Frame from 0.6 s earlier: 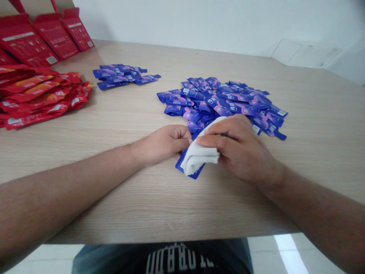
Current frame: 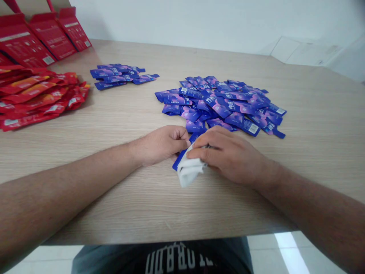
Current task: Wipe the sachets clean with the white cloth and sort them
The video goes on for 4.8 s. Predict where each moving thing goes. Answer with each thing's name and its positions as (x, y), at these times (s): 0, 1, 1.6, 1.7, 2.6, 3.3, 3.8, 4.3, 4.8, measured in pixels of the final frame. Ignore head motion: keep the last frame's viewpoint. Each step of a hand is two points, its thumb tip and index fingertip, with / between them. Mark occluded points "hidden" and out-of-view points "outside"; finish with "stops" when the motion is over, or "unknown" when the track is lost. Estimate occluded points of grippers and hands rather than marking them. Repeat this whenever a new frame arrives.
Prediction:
white cloth: (190, 169) (192, 162) (188, 174) (192, 159) (191, 163) (203, 139) (193, 153) stops
blue-purple sachet: (185, 156) (187, 158) (185, 156) (188, 159) (186, 159) (181, 151) (116, 55) (148, 69) (148, 69)
left hand: (192, 148)/(188, 149) (191, 149)/(187, 150) (191, 149)/(187, 150) (191, 148)/(187, 150) (190, 148)/(186, 151) (182, 139)/(176, 141) (101, 37)/(98, 29) (157, 113)/(157, 113) (170, 97)/(167, 89)
right hand: (201, 159)/(190, 159) (201, 155)/(190, 154) (200, 160)/(188, 162) (202, 153)/(192, 153) (201, 156)/(191, 155) (210, 140)/(205, 137) (204, 148)/(198, 148) stops

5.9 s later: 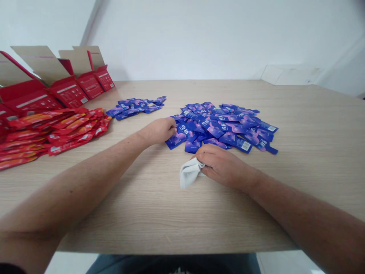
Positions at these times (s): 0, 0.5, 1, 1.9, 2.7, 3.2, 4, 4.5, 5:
white cloth: (190, 173) (189, 174) (188, 182) (180, 197) (183, 190) (185, 187) (182, 195) (188, 181) (183, 202)
blue-purple sachet: (179, 135) (182, 157) (184, 160) (184, 166) (182, 175) (183, 178) (183, 177) (182, 181) (182, 177)
left hand: (175, 130)/(173, 131) (179, 152)/(174, 157) (182, 157)/(178, 161) (185, 163)/(179, 168) (188, 170)/(183, 175) (187, 171)/(183, 175) (187, 172)/(183, 174) (186, 170)/(182, 174) (187, 168)/(182, 172)
right hand: (201, 166)/(194, 166) (201, 169)/(196, 170) (201, 176)/(193, 176) (190, 187)/(182, 187) (195, 180)/(185, 179) (195, 178)/(186, 178) (195, 180)/(186, 180) (196, 174)/(189, 172) (194, 185)/(185, 189)

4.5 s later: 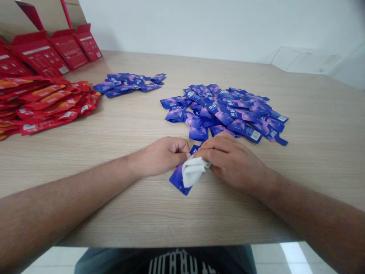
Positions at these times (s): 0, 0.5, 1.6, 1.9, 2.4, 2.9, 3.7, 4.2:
white cloth: (194, 171) (189, 193) (194, 167) (192, 171) (189, 183) (194, 168) (189, 184) (193, 169)
right hand: (203, 163)/(195, 161) (201, 176)/(190, 179) (204, 161)/(196, 160) (203, 162)/(195, 161) (203, 165)/(192, 164) (204, 162)/(197, 160) (202, 166)/(192, 166) (203, 163)/(195, 160)

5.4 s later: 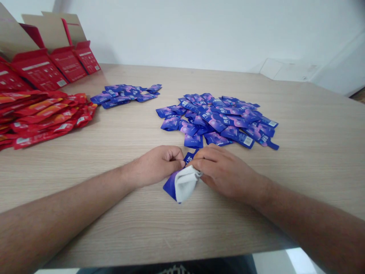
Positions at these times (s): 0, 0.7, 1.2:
white cloth: (186, 183) (189, 175) (197, 155)
right hand: (198, 172)/(191, 170) (200, 169)/(193, 166) (206, 154)/(201, 151)

